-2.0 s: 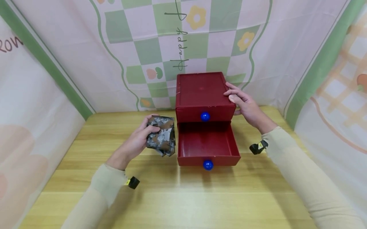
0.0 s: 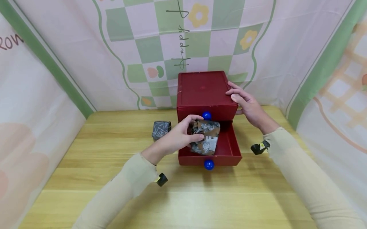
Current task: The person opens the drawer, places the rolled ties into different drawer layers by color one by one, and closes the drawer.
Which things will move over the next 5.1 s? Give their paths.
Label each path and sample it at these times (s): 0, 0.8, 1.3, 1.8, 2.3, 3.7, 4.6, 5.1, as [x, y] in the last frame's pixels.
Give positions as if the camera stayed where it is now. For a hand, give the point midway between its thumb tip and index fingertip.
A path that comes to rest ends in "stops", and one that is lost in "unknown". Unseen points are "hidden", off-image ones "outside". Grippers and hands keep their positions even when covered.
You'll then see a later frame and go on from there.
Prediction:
left hand: [211, 127] [212, 130] [211, 131] [213, 140] [212, 144] [214, 139] [229, 179] [224, 185]

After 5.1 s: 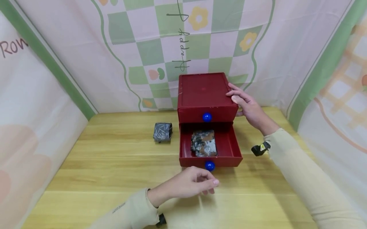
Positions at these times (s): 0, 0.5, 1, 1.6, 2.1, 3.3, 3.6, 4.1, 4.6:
red drawer with blue knob: [210, 158] [210, 158] [212, 157] [211, 156] [210, 154] [209, 146] [208, 141] [207, 136] [206, 132]
left hand: [225, 185] [224, 178] [229, 172] [228, 172] [226, 169] [224, 159] [223, 153] [221, 148] [221, 142]

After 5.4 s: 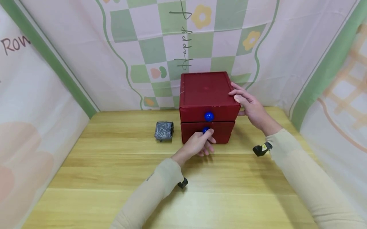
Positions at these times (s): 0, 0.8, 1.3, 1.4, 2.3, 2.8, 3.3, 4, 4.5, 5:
left hand: [222, 137] [221, 135] [221, 136] [221, 136] [219, 142] [216, 144] stops

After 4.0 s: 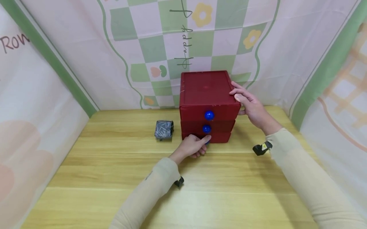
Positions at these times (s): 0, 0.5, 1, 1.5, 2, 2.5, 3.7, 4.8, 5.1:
red drawer with blue knob: [209, 137] [209, 137] [208, 137] [207, 138] [207, 138] [207, 140] [207, 143] [209, 152] [210, 155]
left hand: [215, 144] [217, 145] [217, 146] [217, 146] [217, 147] [217, 150] [214, 157] [214, 167] [216, 172]

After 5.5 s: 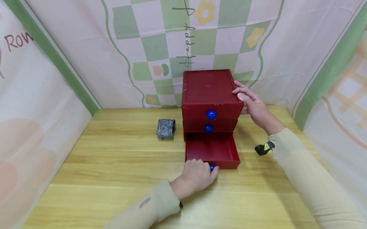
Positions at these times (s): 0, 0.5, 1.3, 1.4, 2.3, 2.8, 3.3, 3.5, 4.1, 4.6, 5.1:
left hand: [217, 174] [219, 178] [219, 178] [219, 178] [219, 179] [215, 188] [211, 172] [212, 156] [194, 111] [187, 108] [175, 111]

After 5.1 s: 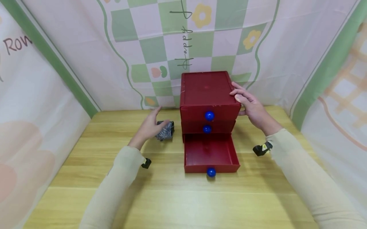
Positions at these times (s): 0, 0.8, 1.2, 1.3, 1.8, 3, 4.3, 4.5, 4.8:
left hand: [173, 112] [168, 120] [169, 121] [169, 121] [172, 123] [172, 124] [173, 126] [174, 128] [175, 128]

